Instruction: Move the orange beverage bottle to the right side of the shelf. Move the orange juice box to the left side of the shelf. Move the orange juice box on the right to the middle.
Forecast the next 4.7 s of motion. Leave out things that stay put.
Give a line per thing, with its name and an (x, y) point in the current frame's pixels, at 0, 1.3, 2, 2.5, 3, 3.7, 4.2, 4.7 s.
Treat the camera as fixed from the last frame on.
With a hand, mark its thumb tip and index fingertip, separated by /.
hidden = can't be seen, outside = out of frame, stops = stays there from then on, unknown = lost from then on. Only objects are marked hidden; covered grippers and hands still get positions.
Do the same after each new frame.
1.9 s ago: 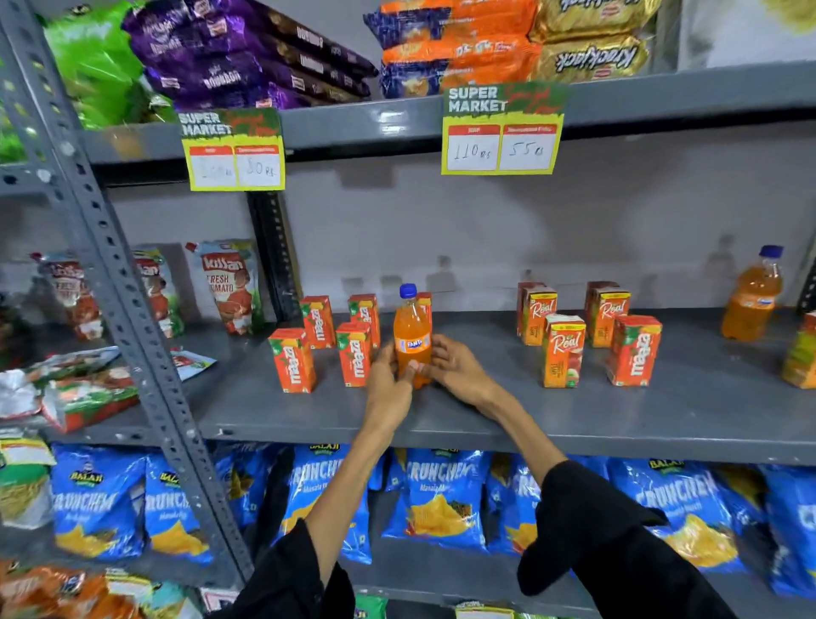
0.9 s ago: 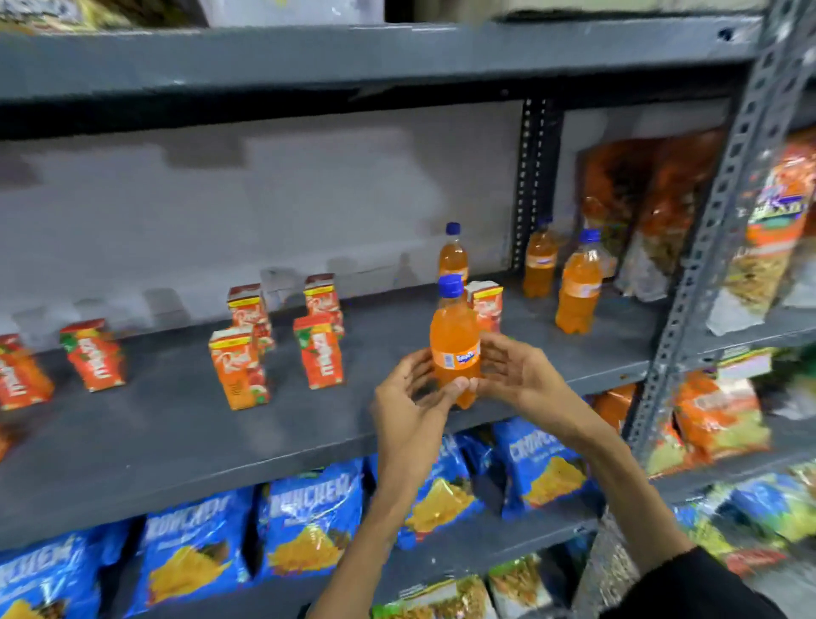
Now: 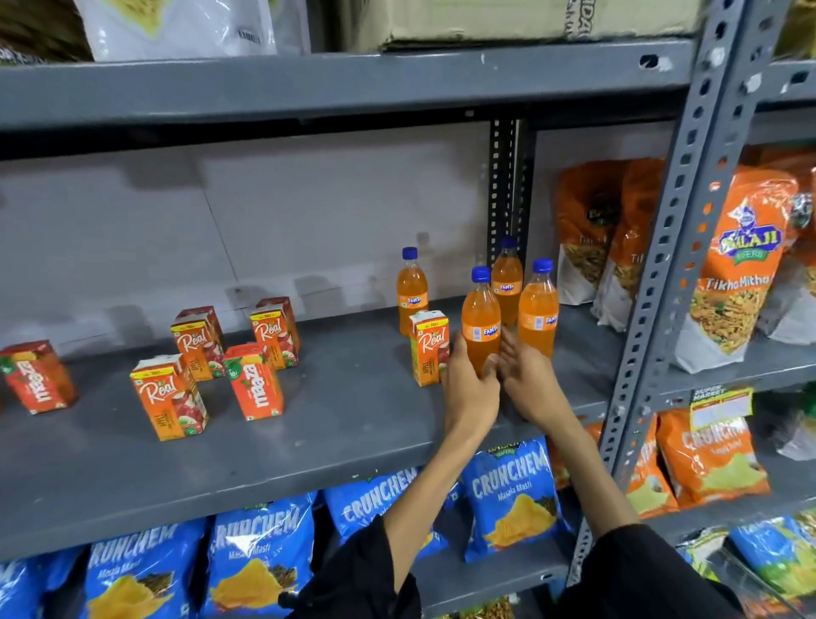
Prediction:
orange-red Maaza juice box: (255, 380) (258, 382) outside outside outside stops
orange Real juice box: (430, 347) (430, 347) (430, 347) (430, 347) (430, 347) (433, 342) (436, 344) (359, 360)
left hand: (497, 357)/(468, 327) (260, 403)/(255, 378) outside outside outside (309, 407)/(304, 398) (425, 368)/(407, 342) (337, 382)/(331, 355)
right hand: (492, 367)/(493, 324) (260, 407)/(262, 376) outside outside/(9, 421) outside/(39, 402) (402, 377)/(411, 348) (441, 368)/(436, 349) (362, 382)/(363, 352)

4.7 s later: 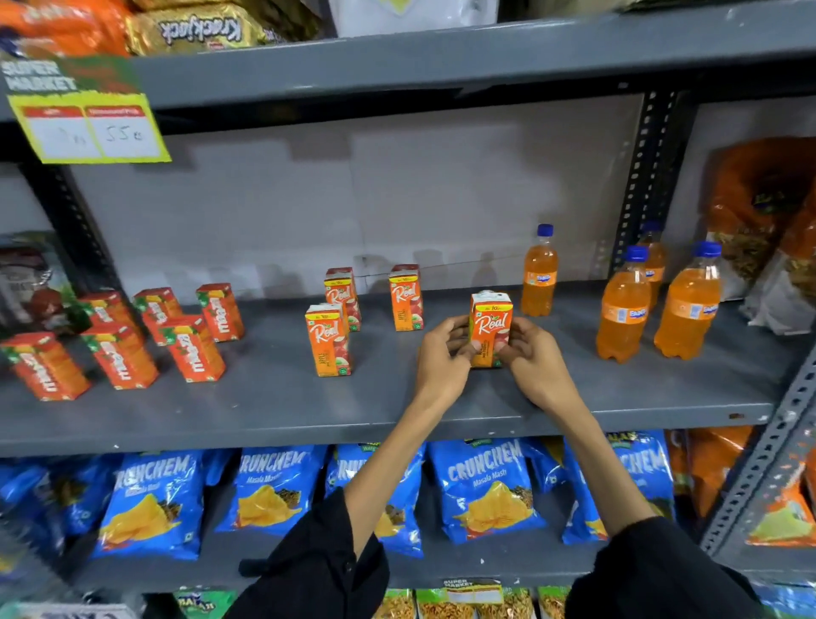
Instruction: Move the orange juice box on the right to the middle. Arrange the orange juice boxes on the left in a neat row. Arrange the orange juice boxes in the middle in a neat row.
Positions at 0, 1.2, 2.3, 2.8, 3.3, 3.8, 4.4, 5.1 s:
orange Real juice box: (490, 329) (410, 341) (410, 341) (410, 341) (410, 341) (410, 341) (404, 336) (403, 334)
left hand: (478, 345)/(471, 320) (323, 385)/(318, 361) (133, 375)/(102, 353) (132, 374)/(101, 354) (156, 395)/(111, 376) (352, 372)/(300, 350) (346, 367)/(313, 355) (349, 371)/(293, 348)
right hand: (499, 349)/(499, 322) (375, 382)/(382, 353) (170, 376)/(214, 356) (167, 377)/(212, 356) (192, 378)/(232, 360) (383, 371)/(453, 343) (381, 365)/(426, 352) (382, 361)/(439, 342)

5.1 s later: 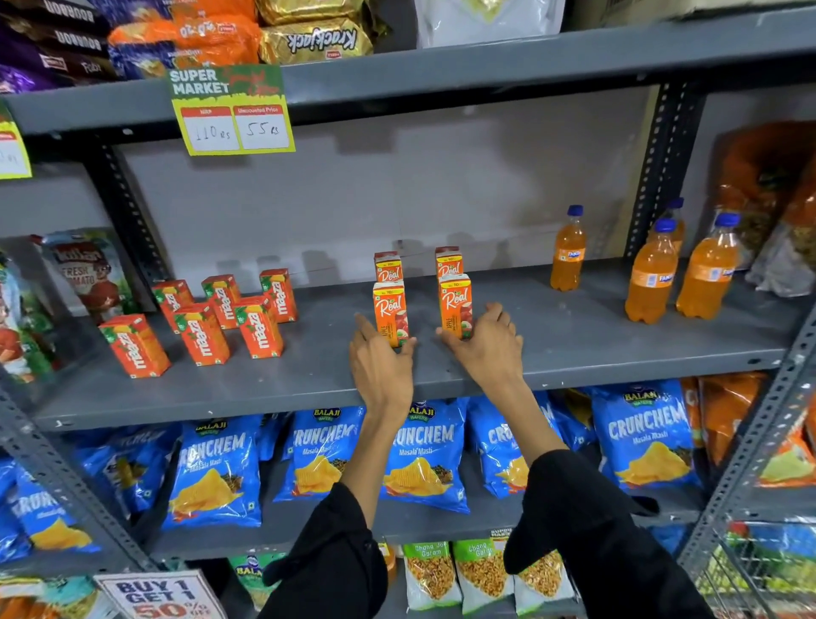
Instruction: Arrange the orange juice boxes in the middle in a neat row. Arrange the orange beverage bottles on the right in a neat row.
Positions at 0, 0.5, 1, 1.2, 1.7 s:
orange soda bottle with blue cap: (651, 273) (651, 273) (650, 274) (642, 275) (608, 278)
left hand: (412, 339)/(359, 321) (566, 324)/(560, 312) (652, 300)/(629, 279) (642, 302)/(621, 282) (613, 301)/(589, 281)
right hand: (442, 328)/(488, 312) (625, 308)/(673, 277) (665, 304)/(663, 275) (655, 307)/(652, 279) (623, 308)/(619, 280)

